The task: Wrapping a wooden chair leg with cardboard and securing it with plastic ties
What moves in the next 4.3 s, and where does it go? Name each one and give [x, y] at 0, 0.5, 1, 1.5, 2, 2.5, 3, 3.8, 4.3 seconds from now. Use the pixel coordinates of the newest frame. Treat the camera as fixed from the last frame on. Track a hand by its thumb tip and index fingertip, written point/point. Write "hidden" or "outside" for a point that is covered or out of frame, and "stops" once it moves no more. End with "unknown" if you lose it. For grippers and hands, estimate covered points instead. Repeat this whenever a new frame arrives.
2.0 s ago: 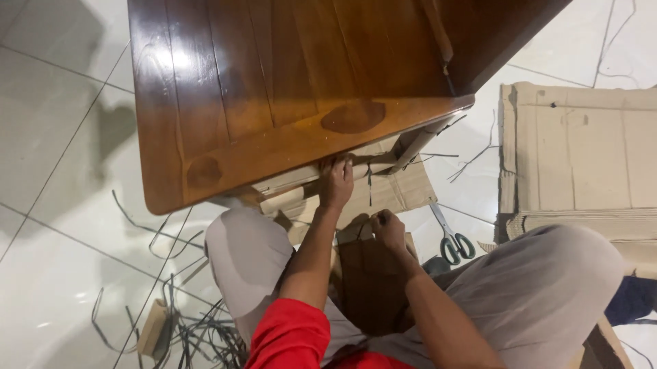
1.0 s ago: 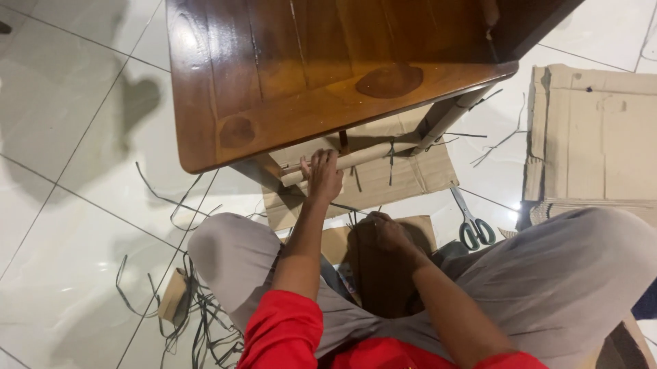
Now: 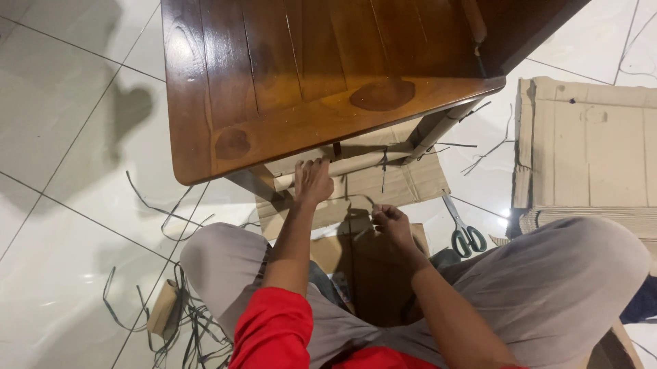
black plastic tie: [364, 198] [376, 195] [350, 210] [352, 212] [365, 190] [355, 182] stops
left hand: [325, 177]/[326, 163] [343, 160]/[333, 168] [348, 157]/[338, 166] [342, 157]/[335, 164] [345, 160]/[336, 162] [348, 161]/[337, 155] [349, 162]/[344, 170] [354, 157]/[350, 162] [353, 160]/[350, 162]
right hand: [375, 214]/[375, 211] [389, 211]/[387, 213] [373, 225]/[375, 225] [367, 225]/[367, 220] [368, 203]/[365, 202] [360, 180]/[362, 177] [360, 184]/[360, 177] [353, 171]/[362, 181] [352, 173]/[363, 180]

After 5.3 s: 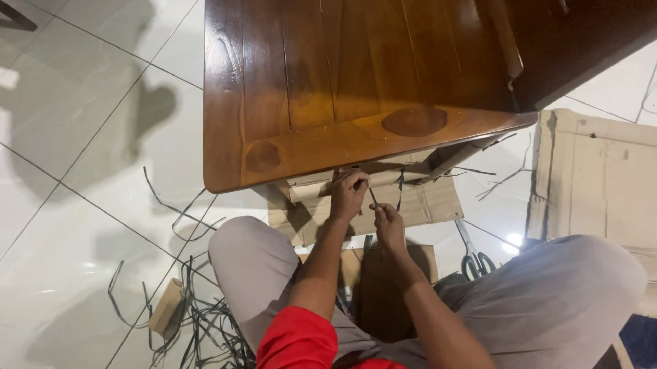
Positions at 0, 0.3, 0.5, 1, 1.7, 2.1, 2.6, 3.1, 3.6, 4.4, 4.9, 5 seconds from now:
black plastic tie: [372, 195] [373, 196] [374, 194] [373, 187] [379, 176] [378, 190] [378, 190] [373, 186] [373, 187] [378, 183] [373, 192] [373, 192]
right hand: [378, 208]/[370, 206] [382, 211]/[375, 210] [384, 207]/[377, 206] [380, 142]/[375, 151] [402, 165]/[394, 180] [372, 192]/[384, 176] [376, 189]/[374, 193] [377, 197]/[371, 199] [384, 189]/[379, 203] [382, 194]/[391, 181] [382, 199]/[379, 202] [380, 201]/[379, 203]

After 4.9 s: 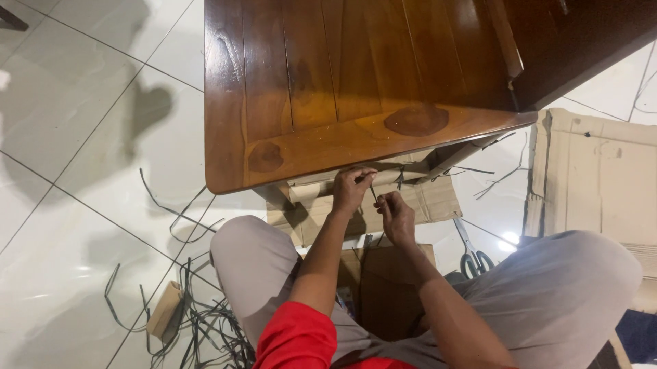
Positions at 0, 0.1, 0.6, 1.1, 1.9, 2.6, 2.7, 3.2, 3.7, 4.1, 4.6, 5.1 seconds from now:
black plastic tie: [373, 192] [372, 192] [374, 182] [378, 183] [377, 177] [380, 175] [380, 174] [379, 173] [377, 173] [378, 176] [370, 177] [370, 183]
left hand: [373, 176]/[377, 171] [371, 175]/[377, 170] [373, 181]/[377, 177] [376, 181]/[377, 177] [376, 170]/[376, 172] [383, 173]/[380, 169] [382, 173]/[380, 170] [380, 172]/[380, 170] [382, 174]/[382, 170] [381, 173]/[382, 169] [367, 165]/[363, 160] [369, 164]/[364, 161]
right hand: [381, 198]/[378, 201] [379, 200]/[378, 202] [381, 185]/[379, 185] [381, 179]/[386, 179] [383, 175]/[384, 183] [383, 176]/[382, 177] [382, 177]/[381, 178] [383, 175]/[382, 177] [382, 177]/[381, 178] [383, 177]/[384, 179] [377, 184]/[379, 191] [376, 200]/[378, 201]

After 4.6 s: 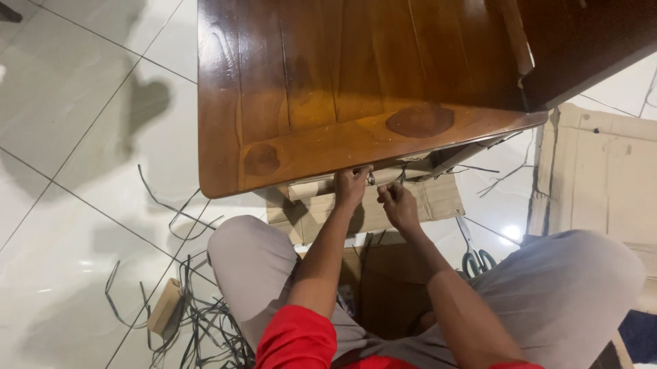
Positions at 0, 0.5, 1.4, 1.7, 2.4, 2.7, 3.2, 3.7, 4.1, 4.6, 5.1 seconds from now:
left hand: [369, 167]/[365, 162] [371, 166]/[366, 163] [371, 168]/[367, 172] [370, 168]/[365, 176] [366, 174]/[365, 170] [370, 180]/[374, 174] stops
right hand: [379, 187]/[380, 194] [378, 203]/[379, 204] [380, 199]/[377, 195] [383, 182]/[378, 176] [375, 179]/[377, 180] [377, 178]/[379, 180] [379, 179]/[384, 181] [379, 179]/[384, 179] [379, 180]/[380, 180] stops

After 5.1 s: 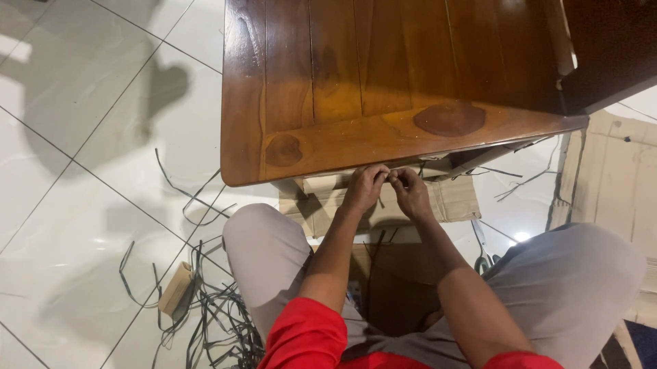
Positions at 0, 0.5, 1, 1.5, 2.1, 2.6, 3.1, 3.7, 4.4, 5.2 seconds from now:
black plastic tie: [389, 175] [391, 174] [391, 173] [391, 173] [389, 180] [390, 188] [400, 193] stops
left hand: [384, 176]/[389, 172] [386, 177]/[387, 173] [387, 176]/[386, 174] [384, 176]/[384, 173] [382, 174]/[382, 172] [382, 174]/[381, 172] [374, 171]/[378, 167] [366, 204]/[368, 197] [388, 240]/[385, 234] [357, 181]/[353, 175]
right hand: [390, 178]/[390, 177] [391, 176]/[391, 176] [388, 177]/[390, 177] [389, 178]/[392, 180] [393, 190]/[397, 196] [391, 201]/[397, 207] [403, 222]/[407, 228] [412, 218]/[409, 223] [404, 225]/[405, 226] [394, 221]/[392, 228]

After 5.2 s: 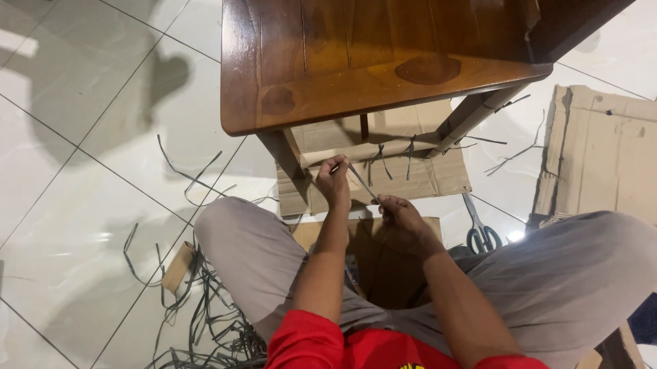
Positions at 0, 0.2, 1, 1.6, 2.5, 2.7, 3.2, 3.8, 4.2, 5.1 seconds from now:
black plastic tie with frayed end: [363, 182] [365, 182] [420, 195] stops
black plastic tie: hidden hidden [384, 207] [384, 210] [356, 201] [348, 189] [352, 183] [346, 172] stops
left hand: [347, 161]/[344, 155] [350, 160]/[347, 155] [362, 206]/[360, 202] [337, 157]/[343, 142] [343, 169]/[342, 160] [342, 167]/[343, 164] [344, 168]/[344, 163] [346, 161]/[344, 165] [345, 161]/[345, 162] [346, 180]/[348, 186]
right hand: [382, 198]/[381, 205] [387, 197]/[383, 203] [378, 230]/[380, 222] [368, 238]/[372, 237] [356, 181]/[354, 186] [349, 176]/[349, 179] [354, 170]/[350, 171] [352, 176]/[350, 179] [349, 181]/[345, 182] [351, 203]/[348, 211]

